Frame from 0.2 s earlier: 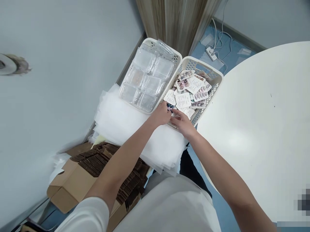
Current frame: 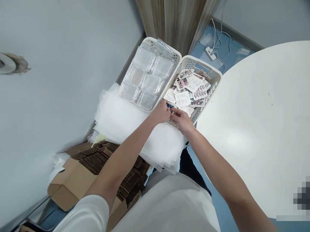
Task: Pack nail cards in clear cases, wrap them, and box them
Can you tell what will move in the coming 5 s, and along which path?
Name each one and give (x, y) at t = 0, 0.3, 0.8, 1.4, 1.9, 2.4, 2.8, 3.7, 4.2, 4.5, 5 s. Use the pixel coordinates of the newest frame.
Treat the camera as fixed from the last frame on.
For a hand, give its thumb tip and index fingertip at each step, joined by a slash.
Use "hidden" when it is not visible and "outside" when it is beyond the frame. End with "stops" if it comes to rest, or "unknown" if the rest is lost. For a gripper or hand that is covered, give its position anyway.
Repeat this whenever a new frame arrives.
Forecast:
white card with dark blue nails: (170, 107) (171, 108) (198, 130) (277, 200) (272, 200) (239, 168) (217, 148) (213, 137) (212, 134) (213, 133) (213, 131)
left hand: (169, 110)/(168, 102) (169, 111)/(168, 100) (192, 128)/(190, 120) (280, 211)/(262, 193) (278, 202)/(271, 191) (240, 168)/(235, 159) (213, 146)/(213, 141) (206, 144)/(210, 134) (206, 142)/(210, 134) (207, 147)/(210, 138) (207, 145)/(210, 137)
right hand: (169, 115)/(170, 109) (172, 116)/(172, 111) (206, 141)/(201, 134) (296, 224)/(284, 204) (302, 219)/(285, 200) (255, 181)/(250, 169) (219, 157)/(225, 146) (213, 145)/(219, 133) (217, 141)/(217, 131) (210, 150)/(211, 140) (209, 146)/(209, 137)

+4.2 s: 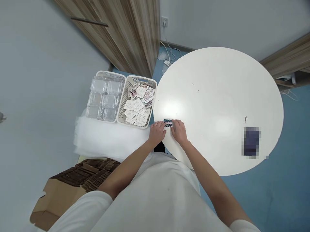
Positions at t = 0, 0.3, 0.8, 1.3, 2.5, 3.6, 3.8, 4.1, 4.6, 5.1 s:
white card with dark blue nails: (168, 123) (167, 123) (167, 121) (167, 117) stops
clear hinged plastic case: hidden hidden hidden hidden hidden hidden hidden (100, 112) (105, 104) (102, 104)
left hand: (165, 131)/(167, 124) (165, 134)/(167, 127) (165, 133)/(166, 126) (164, 130)/(165, 122) (163, 153)/(162, 143) (111, 173)/(107, 158) (104, 150)/(100, 137) (104, 120)/(101, 113) (108, 110)/(102, 106) (104, 113)/(97, 106)
right hand: (173, 127)/(172, 120) (170, 136)/(169, 129) (169, 133)/(167, 126) (167, 130)/(166, 123) (179, 154)/(175, 145) (133, 151)/(125, 144) (121, 131)/(116, 125) (111, 109)/(107, 102) (114, 106)/(108, 96) (111, 105)/(109, 96)

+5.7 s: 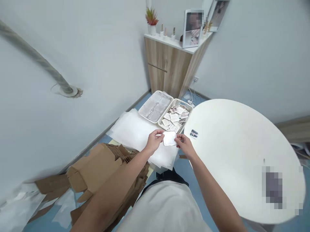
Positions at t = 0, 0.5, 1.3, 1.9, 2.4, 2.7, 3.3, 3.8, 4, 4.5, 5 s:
clear hinged plastic case: (170, 139) (205, 172) (256, 185) (254, 180) (248, 179) (246, 178) (251, 181) (255, 183) (256, 182) (252, 181) (254, 184)
left hand: (165, 135)/(164, 132) (202, 163)/(197, 156) (249, 196)/(248, 171) (249, 190)/(246, 170) (244, 189)/(240, 167) (242, 187)/(238, 165) (246, 190)/(246, 167) (251, 193)/(248, 170) (253, 192)/(249, 167) (240, 183)/(237, 172) (240, 188)/(236, 177)
right hand: (176, 138)/(176, 138) (211, 179)/(210, 173) (263, 192)/(256, 183) (259, 196)/(261, 177) (248, 191)/(247, 177) (244, 189)/(245, 176) (248, 192)/(249, 180) (253, 194)/(253, 182) (253, 193)/(254, 180) (256, 195)/(258, 178) (275, 185)/(257, 180)

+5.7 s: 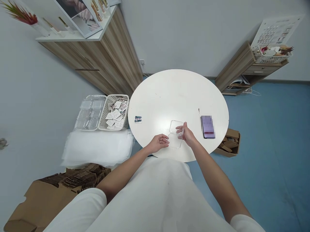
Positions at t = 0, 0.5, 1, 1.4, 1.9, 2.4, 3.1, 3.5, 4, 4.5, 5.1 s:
left hand: (169, 146)/(168, 140) (170, 144)/(167, 139) (170, 141)/(168, 137) (170, 141)/(169, 136) (172, 142)/(168, 136) (173, 139)/(170, 133) (172, 140)/(169, 134) (147, 133)/(146, 128) (134, 126)/(136, 118) stops
right hand: (185, 122)/(177, 129) (179, 147)/(180, 140) (177, 144)/(178, 137) (177, 144)/(178, 136) (177, 145)/(179, 138) (177, 141)/(179, 134) (177, 141)/(180, 135) (166, 137)/(168, 133) (145, 127)/(145, 121) (142, 124)/(144, 117) (143, 124)/(144, 117)

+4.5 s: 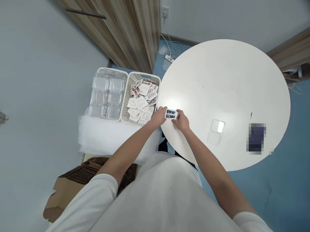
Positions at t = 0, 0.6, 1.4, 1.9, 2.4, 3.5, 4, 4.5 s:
white card with dark blue nails: (170, 114) (171, 114) (172, 117) (190, 127) (213, 142) (213, 138) stops
left hand: (165, 120)/(167, 109) (165, 119)/(168, 110) (167, 121)/(170, 110) (183, 132)/(187, 120) (206, 146)/(210, 135) (207, 142)/(210, 131) (207, 145)/(210, 137) (209, 141)/(205, 133)
right hand: (173, 120)/(177, 111) (175, 120)/(176, 111) (176, 124)/(178, 112) (192, 134)/(196, 121) (213, 148)/(216, 137) (215, 144)/(217, 133) (217, 146)/(216, 137) (218, 142)/(218, 132)

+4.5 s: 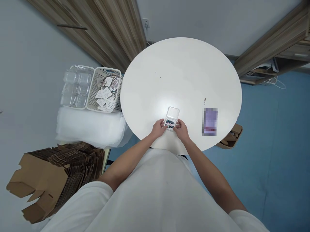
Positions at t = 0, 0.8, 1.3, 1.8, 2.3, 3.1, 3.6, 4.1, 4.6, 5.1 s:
white card with dark blue nails: (170, 124) (160, 132) (153, 137) (154, 138) (156, 138) (157, 135) (158, 136) (164, 130) (162, 135) (151, 132)
clear hinged plastic case: (171, 119) (161, 127) (154, 132) (155, 132) (159, 132) (156, 135) (157, 137) (163, 131) (161, 136) (150, 133)
left hand: (167, 127)/(166, 120) (155, 135)/(156, 125) (146, 135)/(150, 131) (146, 137)/(151, 133) (150, 136)/(155, 133) (150, 139)/(155, 128) (152, 140)/(156, 129) (159, 139)/(159, 120) (157, 146)/(159, 125) (149, 142)/(146, 122)
right hand: (174, 128)/(178, 119) (167, 136)/(170, 126) (157, 136)/(161, 131) (158, 137)/(163, 130) (168, 131)/(169, 127) (164, 136)/(166, 130) (161, 141)/(165, 134) (169, 137)/(172, 127) (166, 148)/(167, 129) (157, 140)/(154, 131)

